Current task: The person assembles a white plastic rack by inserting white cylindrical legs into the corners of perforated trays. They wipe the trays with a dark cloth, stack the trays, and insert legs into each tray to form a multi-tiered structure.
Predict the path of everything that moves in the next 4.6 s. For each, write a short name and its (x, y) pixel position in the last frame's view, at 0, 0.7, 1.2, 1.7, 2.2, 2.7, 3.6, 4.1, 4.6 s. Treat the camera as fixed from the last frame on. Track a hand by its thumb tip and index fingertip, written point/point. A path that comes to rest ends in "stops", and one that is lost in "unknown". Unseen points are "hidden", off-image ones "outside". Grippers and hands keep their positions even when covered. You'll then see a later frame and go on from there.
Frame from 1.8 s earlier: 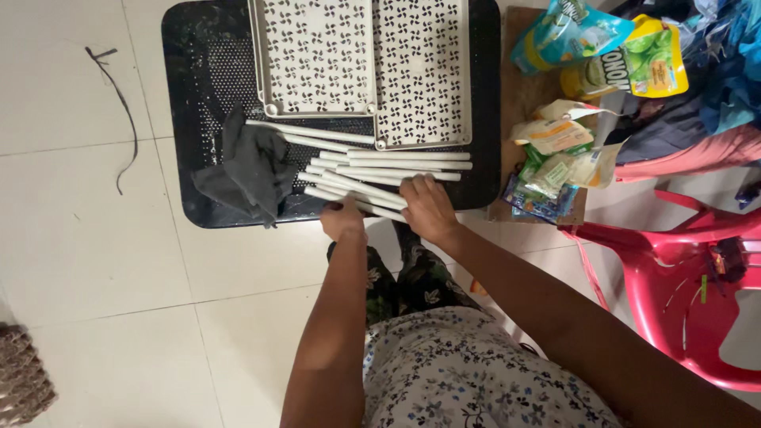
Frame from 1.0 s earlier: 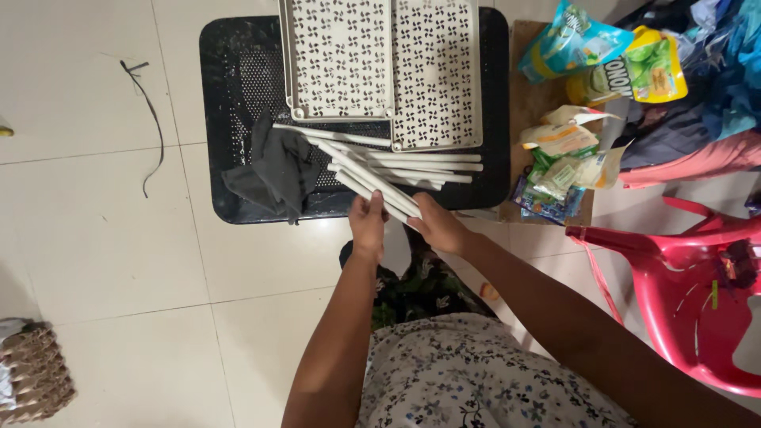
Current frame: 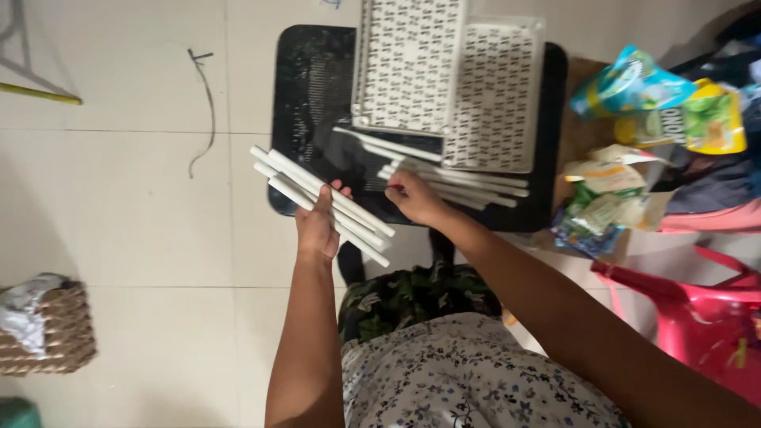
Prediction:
dark gray cloth: (334, 175) (324, 169) (449, 149) (540, 129) (507, 215) (526, 233) (410, 193) (363, 169) (365, 172)
bundle of white plastic legs: (322, 204) (312, 208) (419, 220) (430, 214) (407, 187) (399, 176) (417, 212) (300, 216) (371, 199)
left hand: (325, 189)/(330, 186) (321, 196)/(325, 189) (433, 217)/(444, 214) (445, 209)/(446, 194) (412, 170)/(413, 156) (391, 156)/(396, 137) (414, 204)/(418, 196) (309, 201)/(311, 198) (383, 188)/(389, 187)
right hand: (382, 193)/(391, 189) (338, 192)/(336, 169) (480, 140)/(447, 149) (575, 135)/(552, 113) (500, 220)/(503, 195) (534, 201)/(498, 207) (397, 204)/(412, 184) (360, 141)/(378, 126) (375, 176)/(376, 177)

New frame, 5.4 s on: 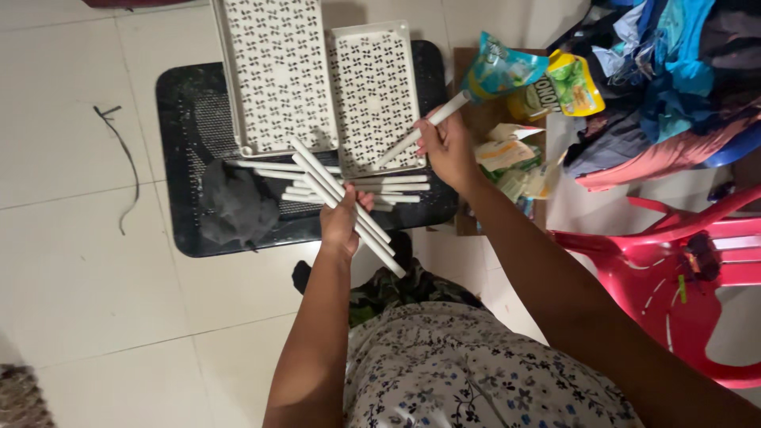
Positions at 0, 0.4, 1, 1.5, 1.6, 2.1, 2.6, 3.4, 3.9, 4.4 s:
bundle of white plastic legs: (346, 206) (375, 198) (389, 194) (394, 189) (395, 186) (404, 166) (317, 195) (318, 219) stops
white cylindrical leg: (423, 128) (450, 126) (446, 136) (442, 145) (440, 144) stops
white cylindrical leg: hidden hidden hidden hidden hidden hidden (443, 81) (372, 137) (362, 143) (361, 147)
left hand: (350, 187)/(353, 186) (379, 179)/(380, 177) (396, 176)/(398, 175) (403, 172)/(404, 172) (404, 170)/(405, 169) (417, 167)/(425, 162) (310, 169)/(315, 161) (309, 194)/(313, 191) (314, 199)/(318, 196) (316, 201)/(319, 197)
right hand: (422, 125)/(426, 120) (447, 127)/(447, 122) (444, 139)/(445, 133) (433, 153)/(441, 146) (429, 154)/(438, 143) (400, 149)/(409, 115) (448, 79)/(453, 70) (366, 137)/(369, 133) (353, 139)/(359, 137) (355, 143)/(359, 142)

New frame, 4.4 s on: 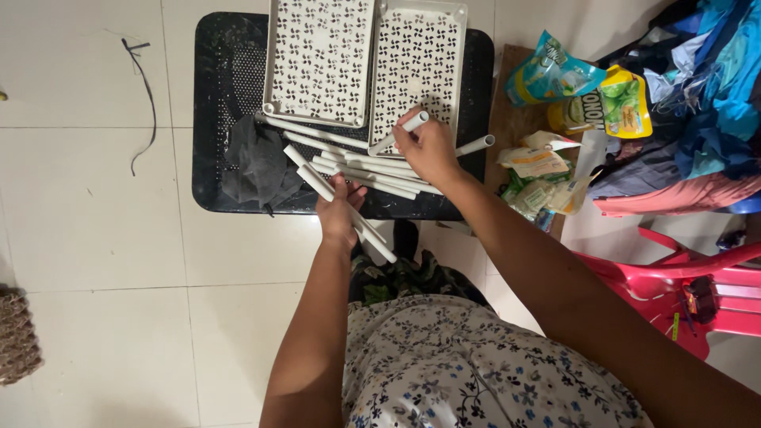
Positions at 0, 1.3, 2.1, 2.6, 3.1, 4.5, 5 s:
bundle of white plastic legs: (340, 203) (341, 173) (414, 139) (457, 131) (457, 108) (450, 93) (447, 98)
white cylindrical leg: (472, 147) (472, 147) (472, 147) (472, 147) (514, 157) (542, 145) (542, 145)
white cylindrical leg: (398, 133) (448, 139) stops
white cylindrical leg: hidden hidden (582, 9) (504, 64) (565, 11) outside outside
white perforated plastic tray: (417, 81) (417, 81) (417, 81) (431, 70) (454, 91) (462, 103) (462, 109)
left hand: (340, 179)/(343, 175) (359, 162)/(367, 151) (436, 104)/(419, 84) (477, 96)/(484, 110) (470, 71)/(476, 81) (453, 58)/(459, 65) (453, 64)/(456, 72)
right hand: (394, 128)/(399, 128) (395, 106)/(387, 109) outside (482, 79)/(487, 73) (547, 20)/(547, 18) outside outside

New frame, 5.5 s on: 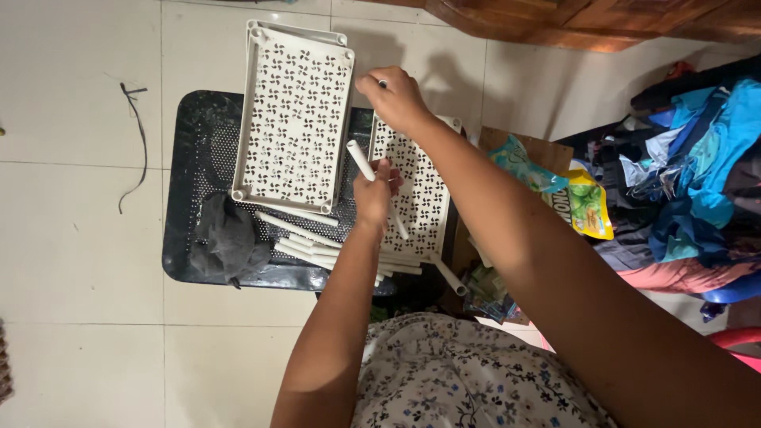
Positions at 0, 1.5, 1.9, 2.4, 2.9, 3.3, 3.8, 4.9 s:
white cylindrical leg: (382, 93) (384, 86) (384, 86) (384, 86) (384, 86) (384, 86) (384, 86) (343, 102)
white cylindrical leg: hidden (485, 105) (480, 104) (475, 105) (473, 105) (466, 102) (470, 95) (451, 112)
white perforated plastic tray: (410, 188) (403, 181) (398, 182) (392, 185) stops
left hand: (384, 161)/(390, 164) (433, 182)/(423, 165) (440, 188)/(434, 176) (442, 187)/(437, 179) (442, 187)/(438, 178) (443, 188)/(439, 180) (432, 184)/(430, 174) (368, 227)/(366, 216)
right hand: (362, 78)/(361, 88) (481, 96)/(483, 97) (476, 95)/(479, 96) (472, 97)/(475, 96) (468, 99)/(474, 98) (462, 93)/(467, 91) (461, 105)/(486, 81) (342, 94)/(352, 82)

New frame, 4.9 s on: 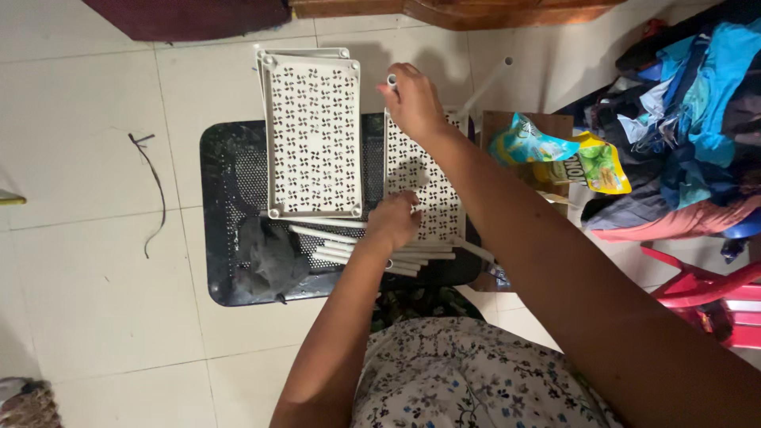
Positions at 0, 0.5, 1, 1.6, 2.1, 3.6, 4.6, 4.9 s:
dark gray cloth: (269, 259) (269, 259) (269, 259) (269, 259) (269, 259) hidden (262, 254) (246, 267)
white cylindrical leg: (391, 90) (398, 87) (387, 90) (391, 82) (379, 99) stops
white perforated plastic tray: (314, 137) (314, 137) (314, 137) (314, 137) (314, 137) (224, 186) (105, 265) (93, 282)
left hand: (420, 215)/(415, 205) (406, 225)/(400, 253) (408, 228)/(395, 256) (406, 231)/(398, 256) (355, 221)/(358, 218) (246, 285)/(238, 265) (140, 345)/(128, 332) (135, 355)/(120, 345)
right hand: (382, 86)/(391, 73) (383, 60)/(388, 88) (372, 67)/(370, 80) (367, 91)/(386, 68) (373, 165)/(374, 161) (307, 214)/(325, 188) (269, 267)/(261, 250) (255, 287)/(264, 272)

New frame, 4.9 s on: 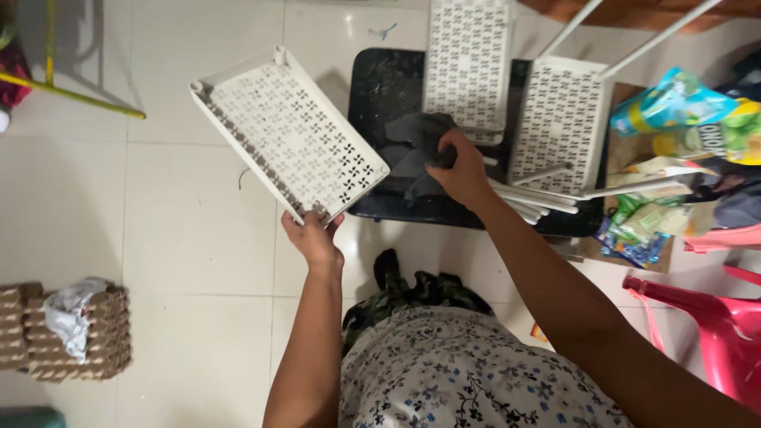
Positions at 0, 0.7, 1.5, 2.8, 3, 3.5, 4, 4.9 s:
dark gray cloth: (419, 151) (486, 173) (422, 63) (412, 141) (436, 78) (416, 192) (467, 125) (415, 199)
white perforated plastic tray: (291, 137) (422, 137) (451, 153) (432, 136) (449, 145) (412, 123) (340, 123) (328, 106)
left hand: (315, 208)/(299, 200) (416, 238)/(404, 220) (422, 253)/(412, 231) (406, 235)/(402, 210) (402, 242)/(397, 216) (375, 225)/(368, 206) (342, 216)/(350, 207) (344, 210)/(351, 207)
right hand: (429, 167)/(444, 151) (501, 172)/(516, 145) (429, 109)/(406, 77) (397, 138)/(387, 117) (433, 80)/(414, 45) (408, 216)/(399, 200) (495, 117)/(498, 99) (408, 172)/(416, 161)

